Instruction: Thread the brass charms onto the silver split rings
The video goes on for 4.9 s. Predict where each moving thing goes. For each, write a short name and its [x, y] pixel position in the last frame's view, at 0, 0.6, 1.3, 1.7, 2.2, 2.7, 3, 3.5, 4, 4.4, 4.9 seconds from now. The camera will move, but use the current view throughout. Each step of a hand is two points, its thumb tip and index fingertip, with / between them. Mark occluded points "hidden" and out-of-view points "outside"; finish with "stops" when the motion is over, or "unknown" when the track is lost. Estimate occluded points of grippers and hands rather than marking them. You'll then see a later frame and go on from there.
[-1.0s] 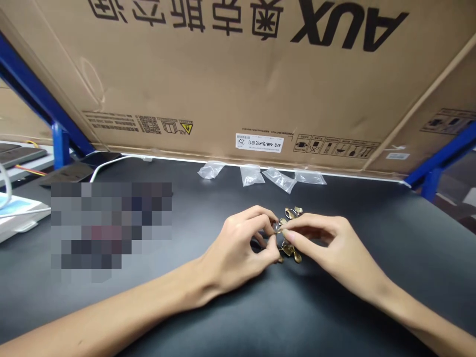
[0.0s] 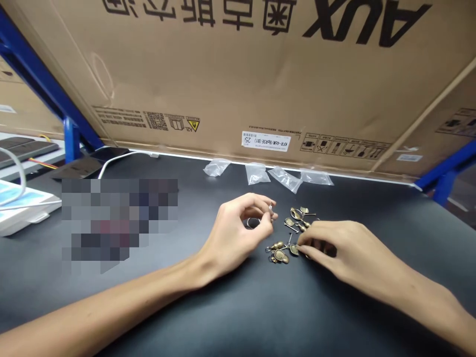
silver split ring: [271, 211] [289, 230] [271, 207] [271, 208] [273, 209] [290, 227] [289, 225] [289, 227] [281, 226] [283, 223] [286, 221]
brass teardrop charm: [303, 252] [296, 245] [274, 224] [275, 228] [275, 226] hidden hidden hidden hidden hidden hidden
brass square charm: [294, 250] [294, 250] [294, 250] [293, 249] [292, 237] [294, 229] [291, 229] [289, 238] [281, 242] [282, 241] hidden
left hand: [273, 219]/[272, 222] [282, 242]/[284, 249] [275, 206]/[268, 217] [276, 209]/[270, 216] [276, 209]/[271, 218] [283, 238]/[289, 241] [283, 228]/[292, 218] [282, 229]/[286, 228] [276, 222]/[280, 224] [280, 220]/[279, 249] [258, 216]/[256, 217]
right hand: [304, 248]/[299, 254] [296, 237]/[292, 243] [302, 238]/[296, 237] [296, 248]/[293, 248] [302, 234]/[297, 238] [304, 233]/[297, 235] [305, 235]/[298, 234] [307, 237]/[300, 237] [306, 240]/[299, 238] [303, 241]/[296, 241] [310, 222]/[303, 222]

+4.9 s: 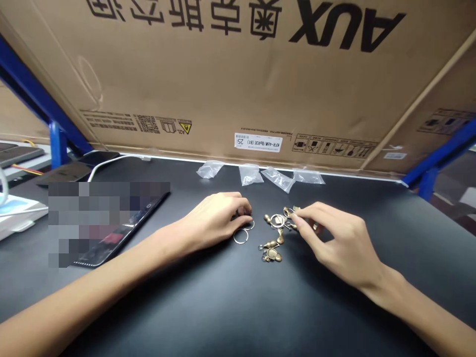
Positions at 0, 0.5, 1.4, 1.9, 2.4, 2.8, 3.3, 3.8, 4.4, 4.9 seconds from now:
silver split ring: [248, 223] [233, 219] [284, 236] [278, 237] [262, 212] [272, 230] [273, 231] [273, 230] [272, 230] [261, 207]
brass oval charm: [271, 254] [271, 254] hidden hidden [271, 257] [280, 236] [279, 237] [278, 237] [277, 239] hidden
left hand: [250, 216]/[249, 217] [227, 216]/[222, 223] [281, 241]/[281, 253] [272, 245]/[275, 248] [260, 221]/[260, 227] [264, 243]/[267, 243] [266, 247]/[269, 249] [264, 243]/[265, 248] [266, 233]/[269, 238] [257, 216]/[258, 221]
right hand: [300, 220]/[294, 221] [291, 229]/[284, 234] [290, 231]/[280, 231] [285, 234]/[277, 232] [279, 255]/[272, 256] [287, 228]/[278, 229] [286, 231]/[275, 229] [285, 231]/[274, 231] [292, 240]/[280, 235] [282, 257]/[275, 261]

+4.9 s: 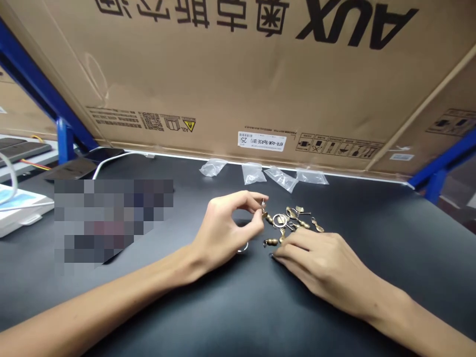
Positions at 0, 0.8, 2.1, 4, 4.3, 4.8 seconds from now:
silver split ring: [264, 206] [272, 225] [279, 233] [250, 206] stops
silver split ring: [242, 247] [242, 247] [242, 247] [242, 247] [252, 229] [285, 227]
brass gourd charm: [272, 242] [277, 235] [281, 240] [263, 214] [263, 214] hidden
brass teardrop charm: [275, 257] hidden hidden [251, 221] hidden hidden
left hand: [260, 215]/[261, 221] [274, 230]/[272, 237] [274, 243]/[280, 245] [241, 231]/[240, 237] [246, 225]/[242, 226] [282, 233]/[278, 236]
right hand: [285, 256]/[277, 260] [290, 247]/[280, 242] [290, 235]/[282, 239] [312, 220]/[308, 224] [305, 224]/[301, 225] [294, 228]/[288, 229]

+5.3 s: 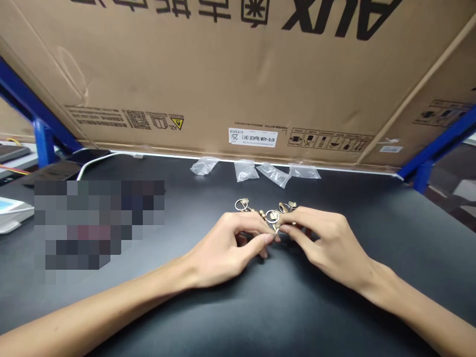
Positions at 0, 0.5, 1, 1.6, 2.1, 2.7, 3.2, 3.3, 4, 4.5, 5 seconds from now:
silver split ring: [274, 234] [267, 231] [262, 220] [269, 233] [269, 231] [265, 229] [268, 228] [268, 229] [265, 224] [264, 224] [263, 220]
left hand: [274, 238]/[277, 254] [266, 238]/[270, 247] [257, 229]/[262, 237] [261, 245]/[267, 251] [263, 242]/[266, 250] [258, 234]/[263, 241] [259, 238]/[265, 245] [261, 239]/[265, 245] [258, 234]/[262, 241] stops
right hand: [285, 226]/[277, 225] [292, 218]/[283, 212] [309, 212]/[310, 218] [278, 228]/[282, 237] [277, 227]/[279, 235] [290, 221]/[290, 222] [282, 229]/[277, 232] [278, 235]/[274, 237] [291, 223]/[288, 224] [290, 222]/[292, 225] [293, 219]/[289, 212]

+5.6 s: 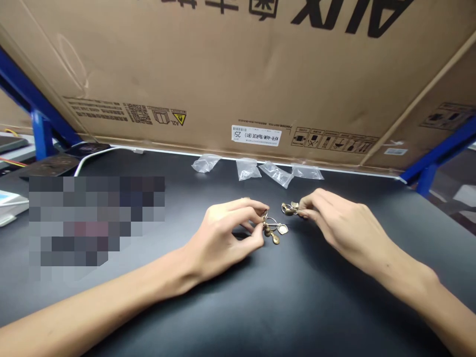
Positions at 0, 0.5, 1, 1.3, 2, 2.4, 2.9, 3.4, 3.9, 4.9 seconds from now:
silver split ring: [266, 218] [268, 222] [272, 230] [272, 227] [271, 227] [271, 225] [267, 229] [261, 231] [256, 225] [264, 222]
left hand: [259, 227]/[263, 235] [262, 232]/[266, 239] [265, 241]/[271, 249] [266, 239]/[268, 245] [266, 239]/[271, 244] [263, 234]/[269, 237] [263, 238]/[270, 227] [254, 234]/[257, 232] [246, 218]/[248, 228] [257, 207]/[259, 221]
right hand: [304, 211]/[306, 215] [294, 227]/[294, 233] [281, 235]/[277, 240] [282, 239]/[276, 243] [280, 244]/[283, 252] [277, 243]/[273, 230] [271, 242]/[267, 234] [266, 237]/[263, 239] [266, 222]/[257, 228] [278, 221]/[272, 226]

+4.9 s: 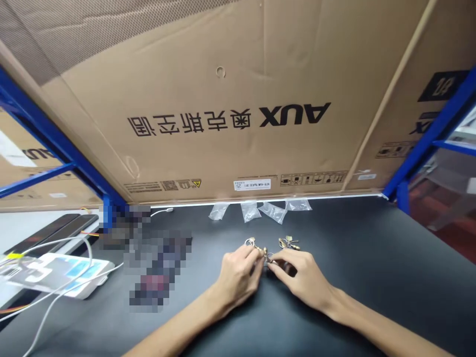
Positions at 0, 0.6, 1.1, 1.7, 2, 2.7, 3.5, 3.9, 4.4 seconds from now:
silver split ring: [249, 243] [249, 243] [252, 243] [254, 259] [252, 262] [252, 262] [252, 264] [245, 267] [265, 263]
silver split ring: [268, 262] [272, 251] [290, 265] [288, 265] [288, 265] [288, 265] [288, 265] [288, 265] hidden
brass gourd charm: hidden hidden [259, 249] [262, 252] [261, 252] [261, 252] [261, 253] [254, 268] hidden
left hand: [259, 257]/[262, 265] [249, 254]/[257, 252] [251, 249]/[251, 254] [253, 265]/[251, 270] [243, 242]/[234, 255] [240, 239]/[229, 247] [245, 263]/[245, 264] [237, 265]/[236, 269] [259, 259]/[262, 259]
right hand: [273, 265]/[270, 268] [278, 253]/[279, 262] [297, 260]/[304, 273] [291, 240]/[291, 241] [296, 227]/[299, 233] [298, 226]/[306, 242] [295, 230]/[306, 244] [297, 230]/[305, 244] [268, 270]/[268, 267]

